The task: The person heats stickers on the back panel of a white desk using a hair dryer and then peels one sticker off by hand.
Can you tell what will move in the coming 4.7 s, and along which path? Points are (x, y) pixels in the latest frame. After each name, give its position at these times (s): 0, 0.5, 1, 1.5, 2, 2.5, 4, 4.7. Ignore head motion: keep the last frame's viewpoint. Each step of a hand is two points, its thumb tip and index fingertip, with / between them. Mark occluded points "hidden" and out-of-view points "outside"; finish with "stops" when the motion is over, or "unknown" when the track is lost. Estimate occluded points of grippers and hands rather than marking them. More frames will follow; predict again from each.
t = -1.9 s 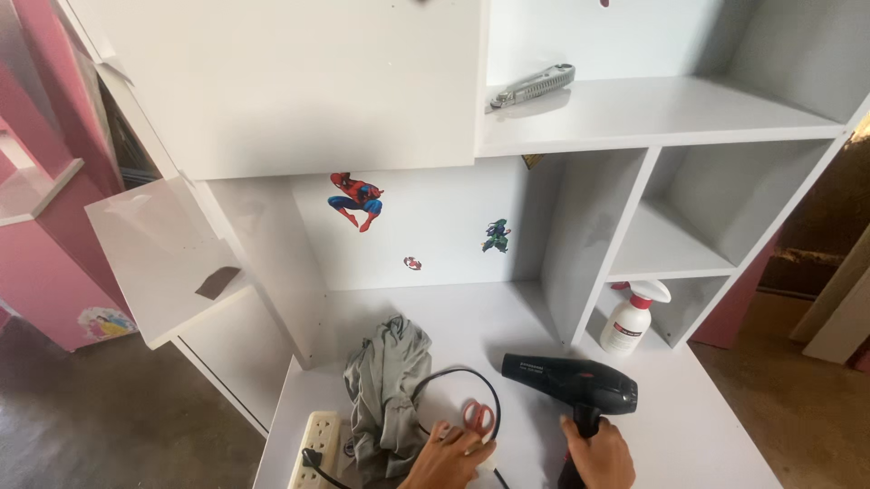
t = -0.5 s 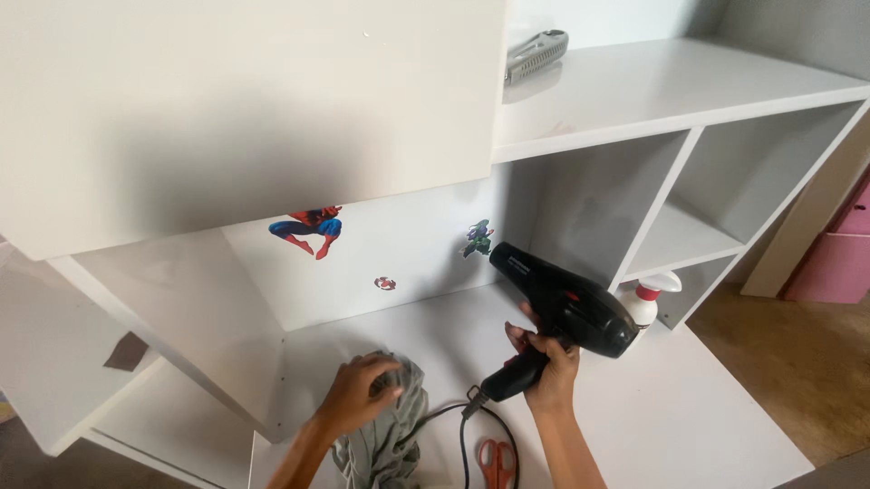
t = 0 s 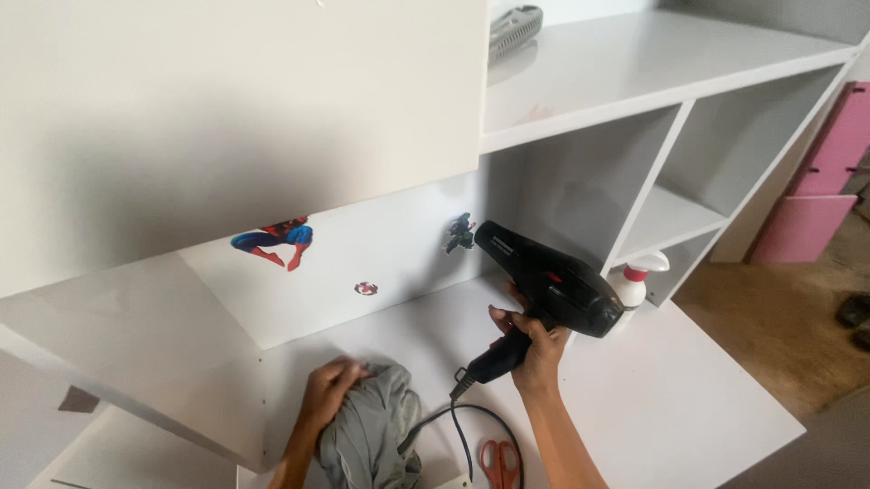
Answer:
black hair dryer: (553, 288) (535, 298) (530, 303) (527, 307) (520, 310) (522, 311) (538, 307) (543, 301)
left hand: (360, 369)/(372, 379) (329, 378)/(332, 359) (335, 392)/(331, 359) stops
right hand: (517, 324)/(529, 293) (498, 334)/(497, 313) (492, 335)/(497, 307) (493, 338)/(496, 313) (488, 340)/(493, 314) (490, 340)/(494, 313) (496, 337)/(507, 311) (508, 327)/(516, 301)

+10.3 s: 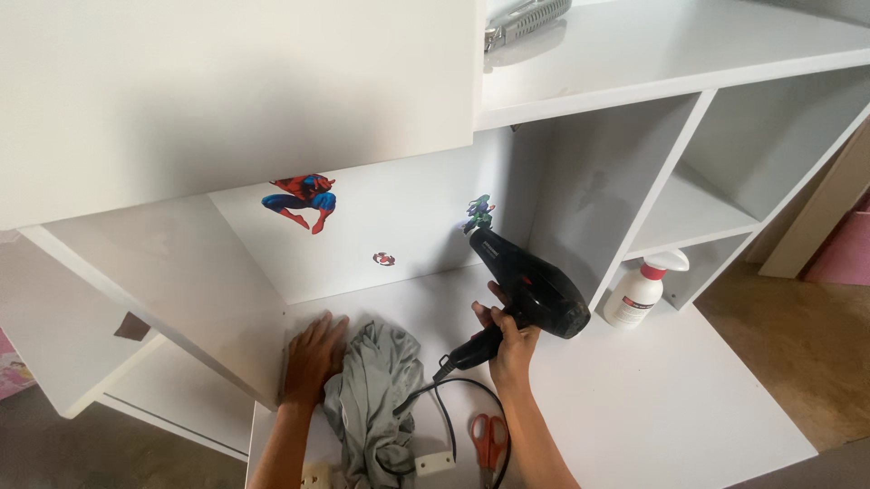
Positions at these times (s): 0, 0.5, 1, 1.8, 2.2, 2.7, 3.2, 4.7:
black hair dryer: (530, 288) (531, 291) (543, 292) (549, 294) (548, 294) (554, 290) (555, 287) (538, 288)
right hand: (491, 315)/(506, 292) (494, 316)/(508, 297) (501, 314)/(517, 296) (505, 315)/(523, 299) (509, 312)/(530, 298) (506, 311)/(526, 290) (509, 310)/(528, 287) (497, 314)/(512, 292)

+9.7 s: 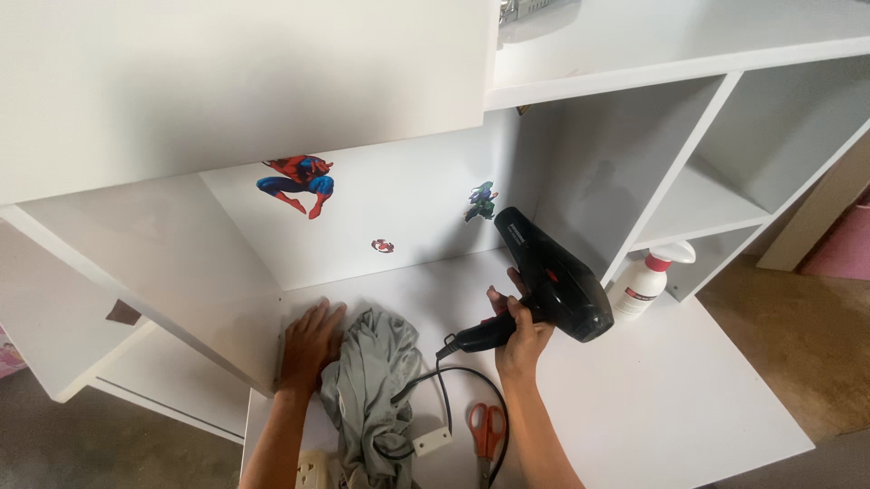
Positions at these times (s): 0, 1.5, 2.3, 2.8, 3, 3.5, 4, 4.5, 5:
left hand: (345, 336)/(348, 307) (345, 334)/(349, 308) (345, 334)/(348, 307) (345, 333)/(349, 306) (344, 335)/(348, 306) (344, 336)/(348, 308) (344, 335)/(349, 308) (432, 452)/(438, 409) (433, 474)/(424, 444)
right hand: (508, 304)/(521, 281) (510, 303)/(525, 288) (513, 302)/(526, 283) (515, 304)/(530, 281) (514, 303)/(530, 281) (513, 301)/(529, 283) (508, 305)/(527, 290) (513, 303)/(543, 288) (509, 306)/(533, 281)

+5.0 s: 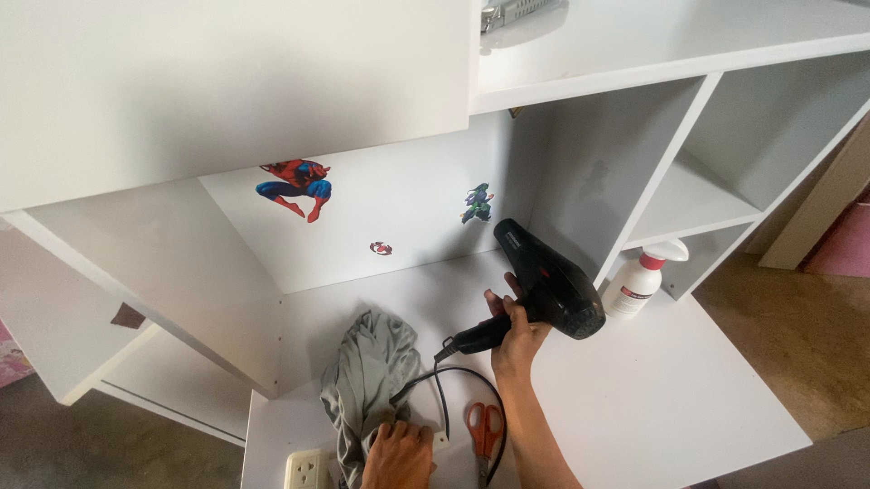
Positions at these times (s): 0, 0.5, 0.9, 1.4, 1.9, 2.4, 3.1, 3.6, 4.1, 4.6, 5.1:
black hair dryer: (549, 285) (550, 280) (552, 278) (550, 279) (577, 344) (585, 362) (573, 364) (564, 367) stops
left hand: (435, 475)/(426, 445) (441, 468)/(424, 446) (440, 477)/(419, 440) (433, 482)/(411, 441) (404, 472)/(417, 445) (437, 310)/(431, 292) (481, 260)/(473, 244) (475, 265)/(470, 234) (474, 274)/(473, 265) stops
right hand: (508, 307)/(531, 282) (510, 303)/(528, 279) (512, 303)/(523, 280) (515, 304)/(523, 281) (560, 364)/(553, 347) (577, 382)/(564, 374) unknown

